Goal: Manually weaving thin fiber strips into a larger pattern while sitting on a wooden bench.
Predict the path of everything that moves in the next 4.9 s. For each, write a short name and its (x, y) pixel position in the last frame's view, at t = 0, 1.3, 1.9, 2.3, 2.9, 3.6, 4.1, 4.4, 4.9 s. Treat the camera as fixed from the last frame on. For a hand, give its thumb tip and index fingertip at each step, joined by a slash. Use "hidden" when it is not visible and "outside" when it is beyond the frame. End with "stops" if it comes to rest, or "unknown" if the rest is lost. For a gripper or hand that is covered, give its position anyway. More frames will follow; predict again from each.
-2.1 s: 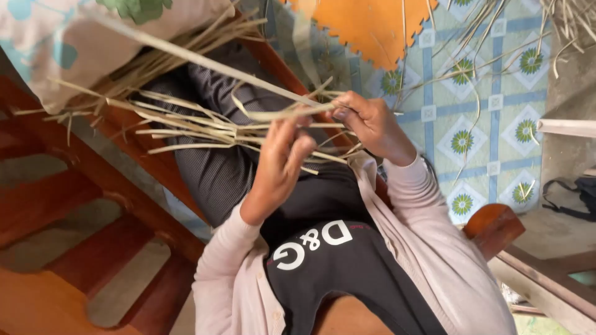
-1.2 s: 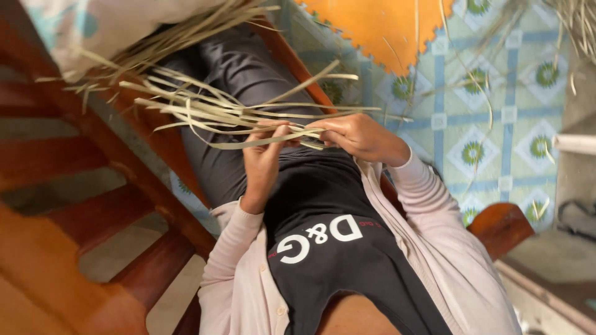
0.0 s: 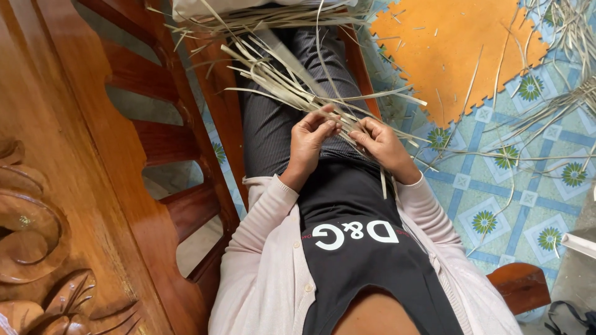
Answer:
single pale fiber strip: (312, 110) (304, 116) (299, 107) (282, 138) (288, 277) (322, 149) (280, 110) (280, 91) (268, 96)
single pale fiber strip: (328, 74) (335, 76) (390, 66) (456, 29) (293, 164) (299, 159) stops
left hand: (334, 121)/(332, 106) (302, 101)/(301, 96) (240, 90)/(239, 86) (214, 105)/(215, 96) (200, 263)/(210, 276) (255, 107)/(255, 106) (210, 110)/(211, 107) (240, 102)/(239, 101) (218, 110)/(213, 109)
right hand: (350, 132)/(350, 134) (372, 142)/(369, 145) (412, 131)/(413, 142) (462, 97)/(453, 110) (325, 152)/(322, 149) (337, 182)/(319, 172) (364, 115)/(355, 118) (358, 65)/(343, 43) (307, 85)/(307, 83)

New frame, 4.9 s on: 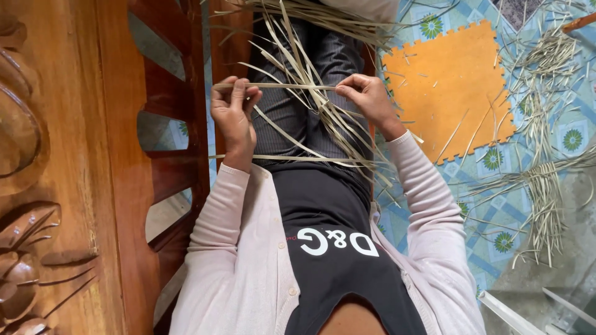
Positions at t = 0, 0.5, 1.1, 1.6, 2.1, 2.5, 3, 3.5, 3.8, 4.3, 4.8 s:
single pale fiber strip: (293, 87) (323, 104) (327, 100) (327, 101) (338, 92) hidden hidden hidden hidden hidden hidden
left hand: (239, 82)/(233, 79) (315, 109)/(308, 105) (318, 109)/(317, 104) (320, 110)/(320, 107) (320, 106)/(320, 107) (321, 110)/(321, 107) (321, 111)/(322, 108) (323, 109)/(322, 107) (321, 110)/(320, 108) (326, 109)/(323, 109) (328, 110)/(323, 110)
right hand: (335, 89)/(335, 88) (332, 99)/(335, 96) (328, 100)/(332, 98) (327, 101)/(333, 99) (369, 56)/(363, 55) (320, 102)/(319, 100) (325, 124)/(332, 126) (325, 113)/(325, 111) (319, 99)/(325, 100) (325, 96)/(330, 99) (331, 94)/(338, 97)

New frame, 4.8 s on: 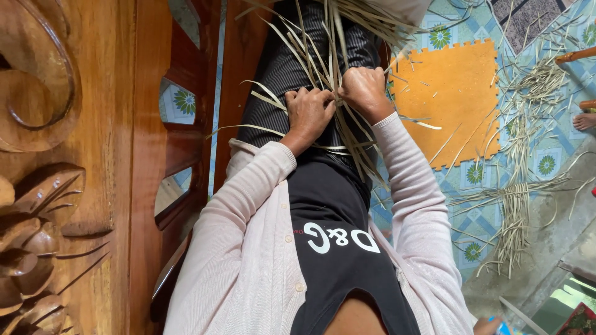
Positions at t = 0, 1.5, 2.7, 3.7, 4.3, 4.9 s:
right hand: (342, 86)/(348, 91) (346, 98)/(339, 84) (341, 94)/(340, 89) (342, 92)/(342, 91) (340, 87)/(339, 85) (345, 95)/(341, 89)

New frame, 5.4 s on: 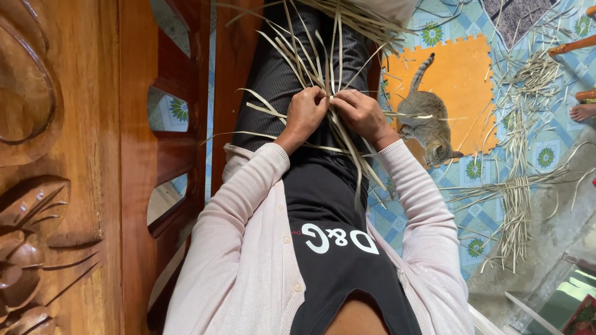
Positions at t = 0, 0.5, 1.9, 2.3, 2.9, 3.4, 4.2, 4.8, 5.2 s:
right hand: (335, 103)/(331, 100) (331, 105)/(330, 100) (333, 100)/(332, 100) (331, 97)/(332, 97) (334, 104)/(334, 103) (333, 78)/(337, 78) (339, 116)/(340, 112) (412, 132)/(402, 143) (323, 127)/(337, 104)

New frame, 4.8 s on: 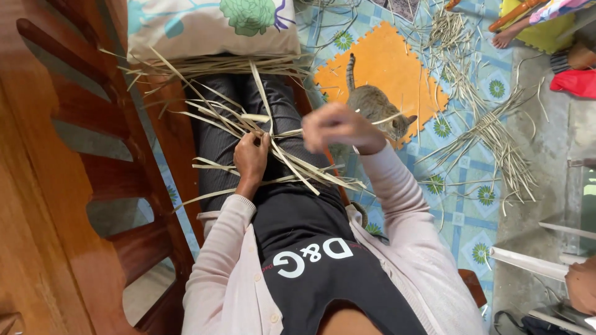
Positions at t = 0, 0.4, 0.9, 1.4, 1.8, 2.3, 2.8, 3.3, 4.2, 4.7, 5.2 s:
left hand: (267, 134)/(264, 139) (269, 133)/(266, 137) (268, 129)/(264, 138) (259, 126)/(264, 142) (259, 127)/(256, 129) (205, 108)/(207, 114) (225, 119)/(224, 114) (261, 147)/(256, 149) (172, 109)/(169, 107) (269, 148)/(267, 148) (268, 144)/(263, 146)
right hand: (313, 140)/(317, 151) (271, 163)/(273, 139) (275, 153)/(273, 145) (275, 153)/(264, 134) stops

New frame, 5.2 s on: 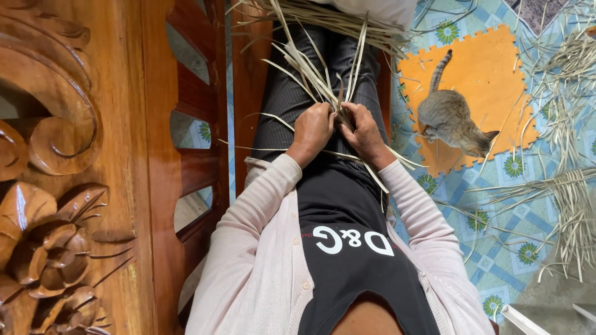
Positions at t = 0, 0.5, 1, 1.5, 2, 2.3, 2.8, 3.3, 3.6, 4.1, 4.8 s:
partly woven bundle of fiber strips: (338, 113) (344, 112) (332, 109) (330, 105) (327, 107) (329, 105) (339, 114) (342, 116) (344, 118) (342, 119) (333, 109)
left hand: (335, 115)/(329, 115) (346, 118)/(323, 109) (343, 93)/(338, 101) (321, 75)/(329, 86) (278, 35)/(215, 24) (322, 96)/(322, 80) (334, 109)/(337, 104) (339, 110)/(343, 102) (346, 114)/(344, 101) (345, 114)/(343, 96) (333, 104)/(327, 84)
right hand: (339, 125)/(340, 102) (336, 124)/(347, 104) (332, 131)/(329, 118) (347, 124)/(341, 97) (357, 122)/(344, 101) (351, 124)/(343, 99) (372, 129)/(362, 110) (390, 153)/(382, 130) (387, 176)/(389, 137) (375, 93)/(381, 78) (345, 28)/(347, 19)

